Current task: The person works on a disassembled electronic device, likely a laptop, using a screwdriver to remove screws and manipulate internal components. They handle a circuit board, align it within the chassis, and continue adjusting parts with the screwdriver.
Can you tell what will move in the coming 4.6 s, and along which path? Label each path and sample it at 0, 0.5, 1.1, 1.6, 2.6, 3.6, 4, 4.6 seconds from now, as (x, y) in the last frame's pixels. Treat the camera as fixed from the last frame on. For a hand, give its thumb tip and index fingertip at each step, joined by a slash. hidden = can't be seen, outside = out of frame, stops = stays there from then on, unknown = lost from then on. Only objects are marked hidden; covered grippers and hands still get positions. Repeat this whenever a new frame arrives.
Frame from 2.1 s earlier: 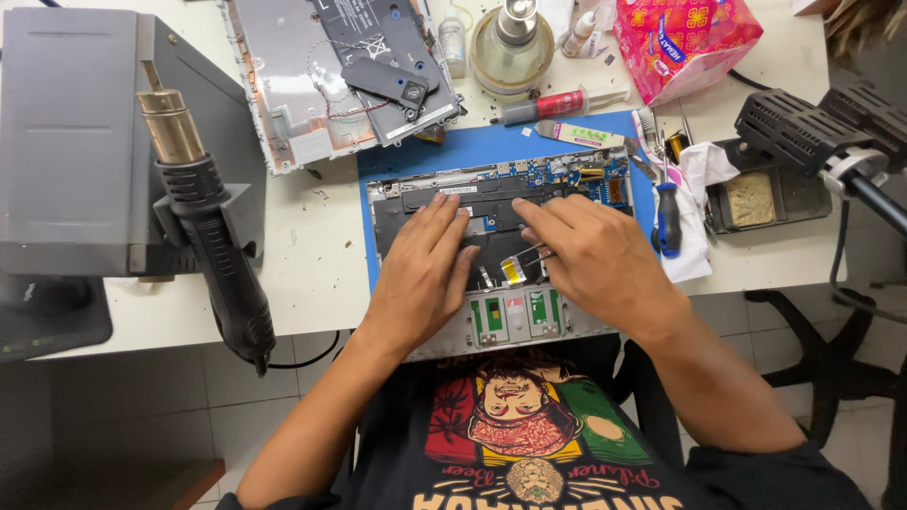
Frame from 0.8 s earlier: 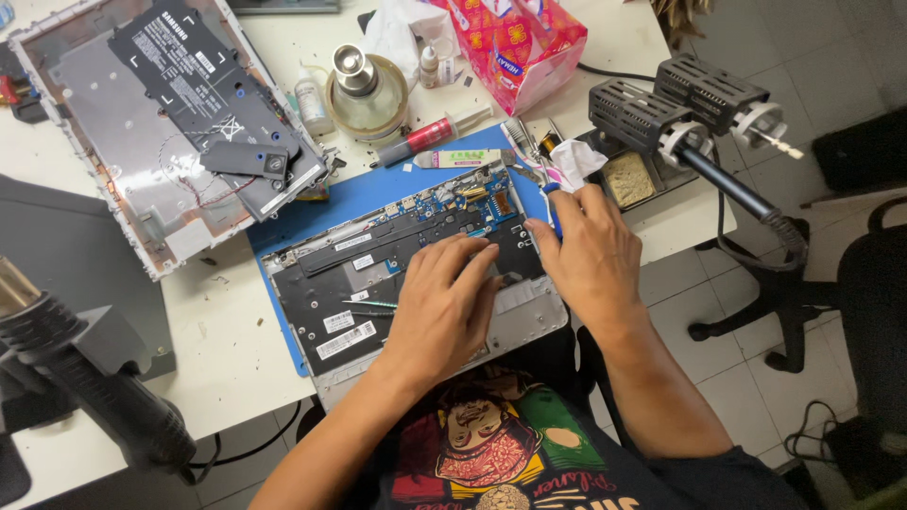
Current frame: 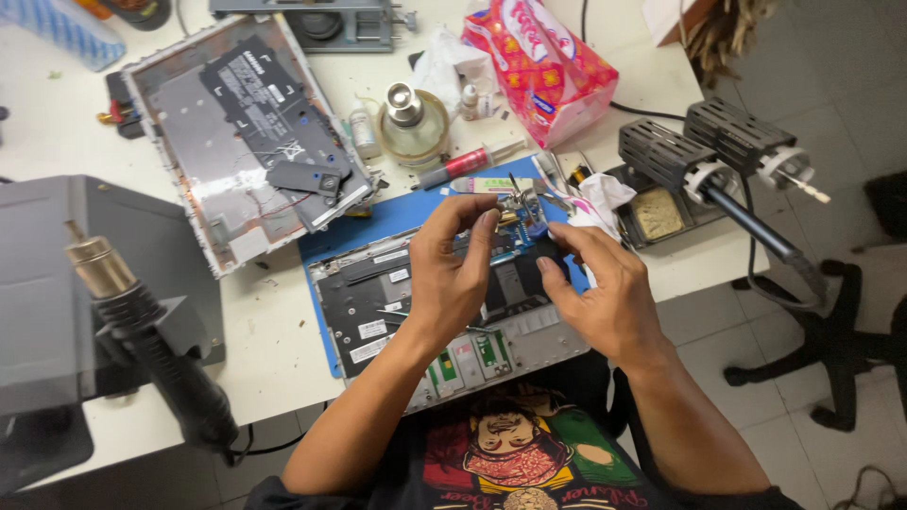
blue and black screwdriver: (543, 242) (461, 254) (443, 253) (487, 235) (483, 242) (512, 206) (494, 212) (468, 210)
left hand: (488, 211)/(498, 197) (436, 221)/(444, 208) (420, 218)/(426, 215) (385, 224)/(405, 237) (399, 234)/(411, 252) (468, 284)/(460, 260) stops
right hand: (542, 259)/(548, 228) (486, 265)/(472, 237) (461, 271)/(457, 239) (523, 244)/(520, 220) (512, 251)/(515, 235) (537, 214)/(562, 165) (511, 221)/(513, 169) (485, 223)/(474, 190)

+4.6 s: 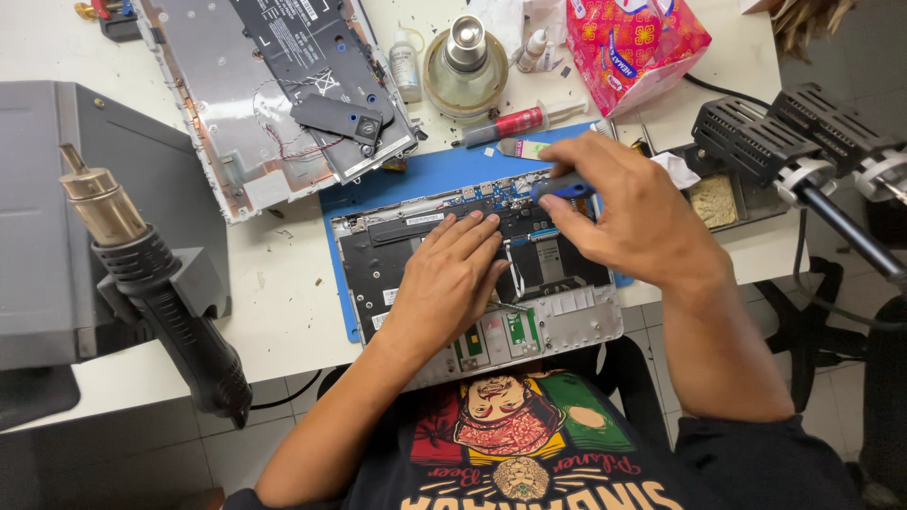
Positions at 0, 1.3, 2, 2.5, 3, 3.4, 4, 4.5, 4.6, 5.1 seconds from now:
blue and black screwdriver: (553, 188) (545, 177) (529, 176) (531, 182) (529, 181) (527, 181) (560, 203) (560, 203) (557, 204) (566, 202)
left hand: (504, 263)/(500, 237) (507, 198)/(505, 205) (518, 191)/(512, 191) (485, 192)/(499, 182) (468, 207)/(481, 192) (437, 201)/(445, 173) (481, 232)/(492, 216) (489, 235)/(492, 225) (491, 230)/(490, 227) (452, 222)/(461, 215)
right hand: (548, 201)/(542, 162) (495, 196)/(515, 136) (516, 182)/(503, 156) (506, 196)/(516, 152) (506, 199)/(504, 165) (516, 195)/(509, 172) (565, 210)/(580, 162) (569, 206)/(588, 156) (565, 206)/(585, 158) (585, 202)/(605, 163)

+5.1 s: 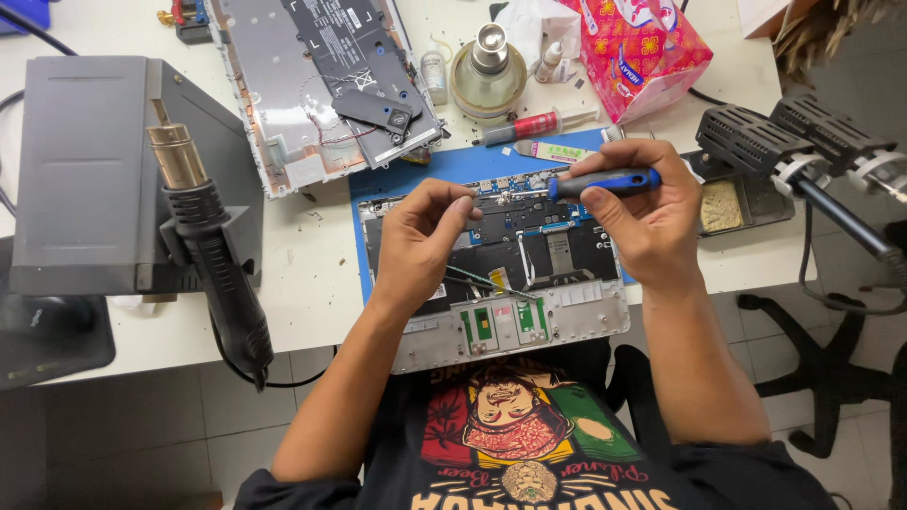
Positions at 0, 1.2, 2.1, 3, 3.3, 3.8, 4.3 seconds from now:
blue and black screwdriver: (572, 187) (554, 206) (525, 215) (471, 235) (485, 224) (480, 223) hidden
left hand: (468, 203)/(477, 197) (462, 209)/(476, 209) (458, 220)/(473, 210) (475, 233)/(482, 238) (481, 234)/(486, 237) (479, 228)/(486, 231) (491, 231)/(489, 237)
right hand: (590, 186)/(609, 151) (560, 216)/(586, 166) (517, 221)/(517, 177) (474, 243)/(438, 228) (461, 246)/(462, 194) (480, 226)/(451, 206) (454, 211)/(454, 186)

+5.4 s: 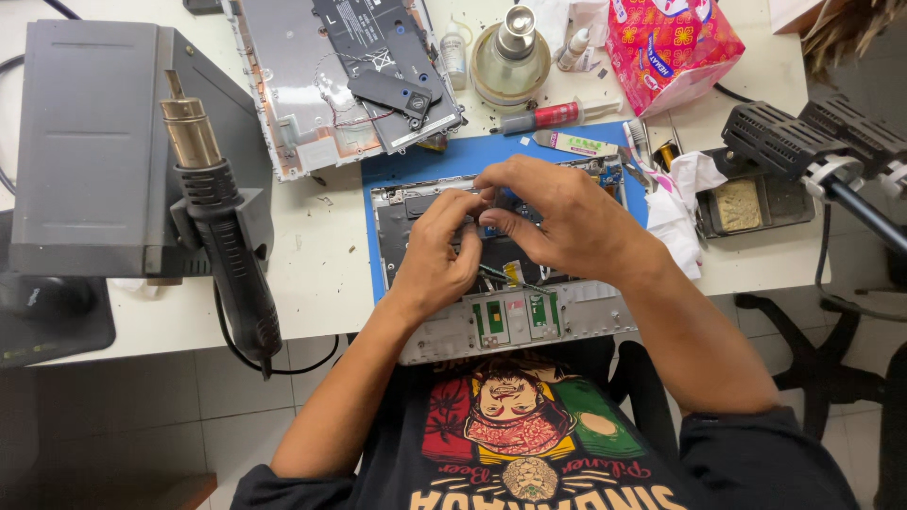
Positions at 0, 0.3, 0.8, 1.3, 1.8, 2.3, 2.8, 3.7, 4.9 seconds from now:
blue and black screwdriver: (490, 220) (493, 216) (496, 217) (579, 184) (610, 168) (614, 194) (587, 185) (612, 206) (635, 204)
left hand: (469, 222)/(498, 205) (467, 221)/(497, 205) (467, 216)/(492, 211) (480, 208)/(501, 190) (521, 196)/(540, 177) (525, 210)/(544, 190) (513, 197)/(528, 175) (548, 204)/(555, 189) (521, 182)/(534, 196)
right hand: (486, 213)/(474, 189) (489, 219)/(480, 195) (492, 226)/(475, 207) (585, 190)/(597, 159) (622, 175)/(642, 142) (627, 205)/(656, 177) (609, 198)/(643, 202) (620, 224)/(648, 217) (654, 220)/(689, 208)

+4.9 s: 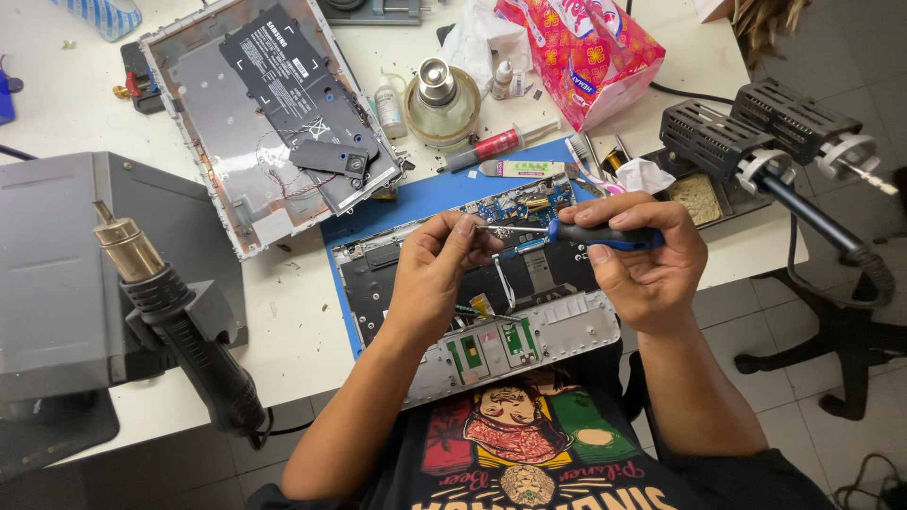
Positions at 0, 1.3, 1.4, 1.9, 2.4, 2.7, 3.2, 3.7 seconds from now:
blue and black screwdriver: (571, 231) (609, 215) (609, 215) (562, 224) (572, 224) (566, 228) stops
left hand: (467, 221)/(484, 231) (522, 250)/(529, 234) (523, 251)/(530, 235) (560, 242)/(554, 223) (560, 238)/(557, 237) (555, 238)/(552, 242) (550, 239)/(546, 241) (533, 232)/(543, 229)
right hand: (592, 244)/(622, 228) (603, 207)/(621, 182) (602, 207)/(618, 183) (558, 228)/(546, 199) (565, 227)/(551, 202) (571, 226)/(545, 207) (555, 232)/(534, 202) (556, 236)/(542, 219)

